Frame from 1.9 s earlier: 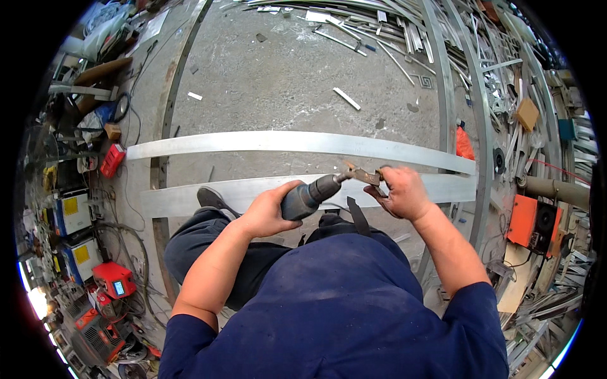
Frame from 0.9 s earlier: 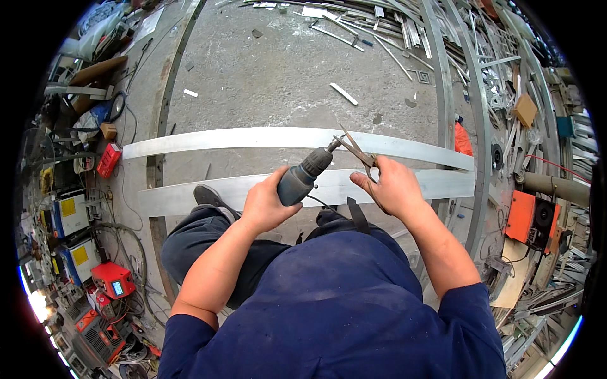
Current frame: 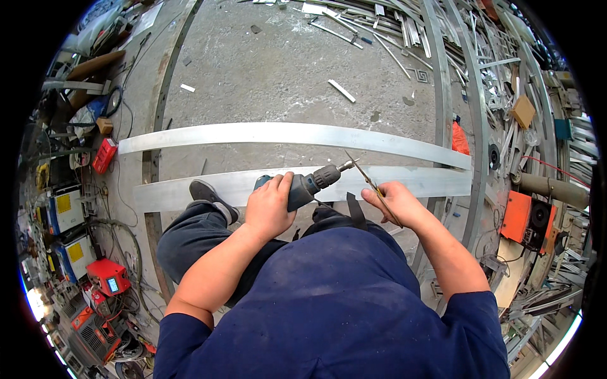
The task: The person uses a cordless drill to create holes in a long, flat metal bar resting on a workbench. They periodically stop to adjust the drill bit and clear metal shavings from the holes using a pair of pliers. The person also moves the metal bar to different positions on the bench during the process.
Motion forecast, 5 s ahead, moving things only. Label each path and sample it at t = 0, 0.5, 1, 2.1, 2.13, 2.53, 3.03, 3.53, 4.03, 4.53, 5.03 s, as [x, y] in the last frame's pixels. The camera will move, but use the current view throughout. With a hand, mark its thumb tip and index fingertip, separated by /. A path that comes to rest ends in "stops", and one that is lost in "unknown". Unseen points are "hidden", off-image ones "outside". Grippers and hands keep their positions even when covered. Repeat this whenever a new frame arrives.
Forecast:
blue electric drill: [298, 189] [295, 190] [303, 189] [303, 208] [303, 208] [301, 188] [286, 202] [287, 217] [300, 209] [312, 218] [312, 216]
metal scissors: [374, 188] [373, 192] [386, 187] [379, 211] [379, 211] [393, 174] [366, 159] [364, 148] [362, 135] [368, 150] [379, 176]
left hand: [290, 205]/[289, 173] [289, 205]/[291, 174] [296, 208]/[299, 173] [300, 225]/[309, 186] [299, 225]/[309, 186] [306, 214]/[298, 176] [279, 176]/[287, 185] [280, 194]/[289, 205] [289, 184]/[299, 193] [310, 202]/[308, 208] [305, 198]/[311, 204]
right hand: [360, 192]/[380, 210] [360, 199]/[386, 216] [368, 204]/[380, 192] [375, 249]/[386, 205] [374, 248]/[387, 204] [372, 200]/[388, 187] [364, 170]/[377, 168] [359, 158]/[373, 156] [340, 193]/[338, 182] [357, 169]/[364, 166] [371, 185]/[380, 179]

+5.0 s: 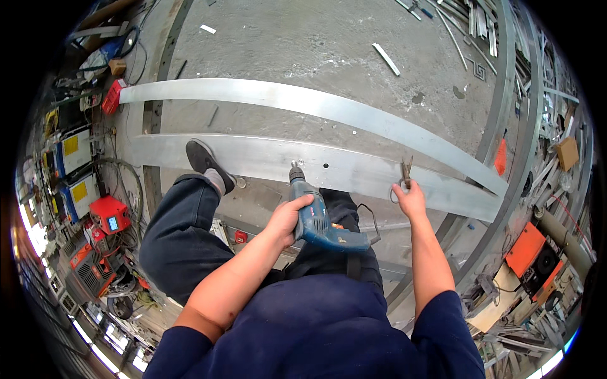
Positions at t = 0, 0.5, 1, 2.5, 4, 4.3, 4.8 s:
blue electric drill: [312, 218] [325, 200] [317, 193] [311, 190] [308, 183] [318, 190] [337, 189]
left hand: [308, 195]/[315, 201] [321, 181]/[331, 189] [317, 181]/[324, 190] [307, 173]/[320, 178] [303, 170]/[316, 173] [314, 175]/[326, 180] [340, 182]/[332, 185]
right hand: [393, 188]/[406, 183] [346, 233]/[340, 195] [344, 226]/[334, 188] [328, 209]/[321, 176] [326, 195]/[315, 171] [339, 215]/[330, 178] [349, 230]/[355, 186]

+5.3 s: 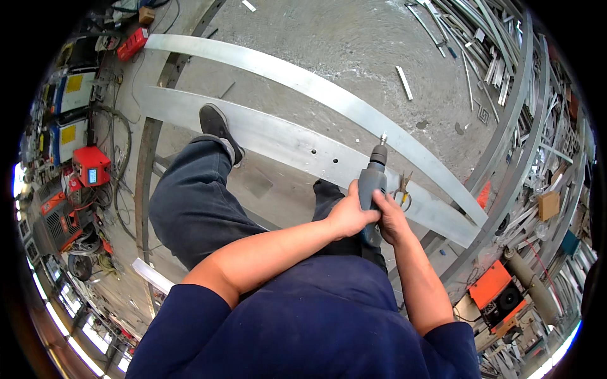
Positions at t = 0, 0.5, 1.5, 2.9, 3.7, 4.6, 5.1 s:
blue electric drill: [372, 189] [380, 209] [352, 247] [340, 247] [316, 228] [258, 262] [249, 246]
left hand: [379, 214]/[360, 183] [371, 223]/[360, 199] [263, 220]/[252, 217] [266, 185]/[260, 184] [298, 227]/[304, 209] [252, 235]/[264, 242] [245, 222]/[260, 226]
right hand: [376, 189]/[369, 189] [380, 210]/[377, 198] [343, 259]/[369, 243] [330, 254]/[349, 232] [309, 234]/[331, 221] [343, 233]/[349, 229] [346, 240]/[349, 236]

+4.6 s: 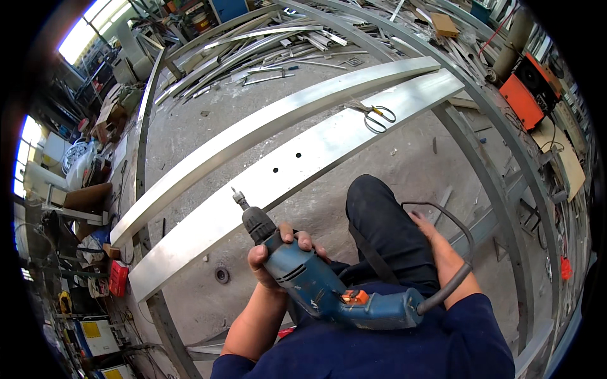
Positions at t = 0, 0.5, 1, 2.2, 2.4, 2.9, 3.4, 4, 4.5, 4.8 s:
blue electric drill: [305, 279] [285, 277] [296, 256] [338, 126] [345, 130] [350, 132] [328, 125] stops
left hand: [256, 249]/[282, 243] [244, 254]/[266, 242] [288, 251]/[296, 233] [289, 272]/[271, 267] [271, 260]/[250, 254] [263, 266]/[256, 267] [247, 324]/[256, 329] outside outside outside
right hand: [401, 215]/[403, 211] [411, 213]/[409, 212] [477, 177]/[487, 158] [340, 135]/[336, 107] [343, 137]/[345, 113] [362, 140]/[353, 110] [238, 129]/[244, 116] [173, 174]/[185, 165] [103, 215]/[110, 207] [99, 268]/[104, 258]

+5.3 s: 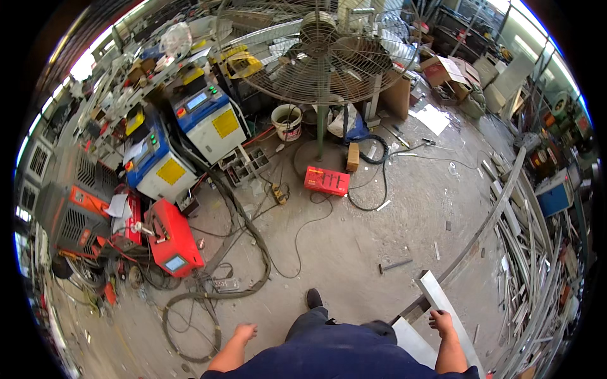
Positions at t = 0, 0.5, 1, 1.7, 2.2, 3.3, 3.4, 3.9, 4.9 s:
left hand: [256, 324]/[256, 326] [271, 276]/[270, 280] [293, 274]/[292, 280] [324, 184]/[319, 192] [412, 202]/[415, 212] [422, 186]/[423, 196] [423, 187]/[424, 196] [425, 197]/[431, 205] [439, 242]/[438, 243]
right hand: [430, 312]/[429, 314] [425, 319]/[425, 321] [440, 187]/[441, 188] [346, 62]/[343, 63] [305, 68]/[297, 68] [318, 63]/[311, 66] [319, 64]/[311, 67] [348, 79]/[343, 88] [389, 143]/[387, 141]

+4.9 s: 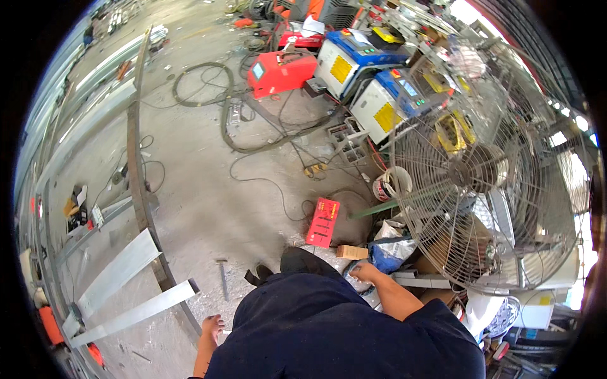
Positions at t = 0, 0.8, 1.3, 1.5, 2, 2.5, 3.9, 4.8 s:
left hand: [220, 315]/[220, 316] [201, 282]/[206, 288] [171, 227]/[180, 234] [157, 210]/[165, 215] [121, 213]/[129, 215] [151, 228]/[159, 230] [126, 286]/[130, 283] [72, 276]/[76, 274]
right hand: [349, 274]/[352, 273] [261, 155]/[264, 157] [190, 147]/[190, 147] [168, 140]/[170, 143] [144, 130]/[148, 134] [120, 144]/[123, 147] [53, 240]/[54, 236] [49, 268]/[50, 266]

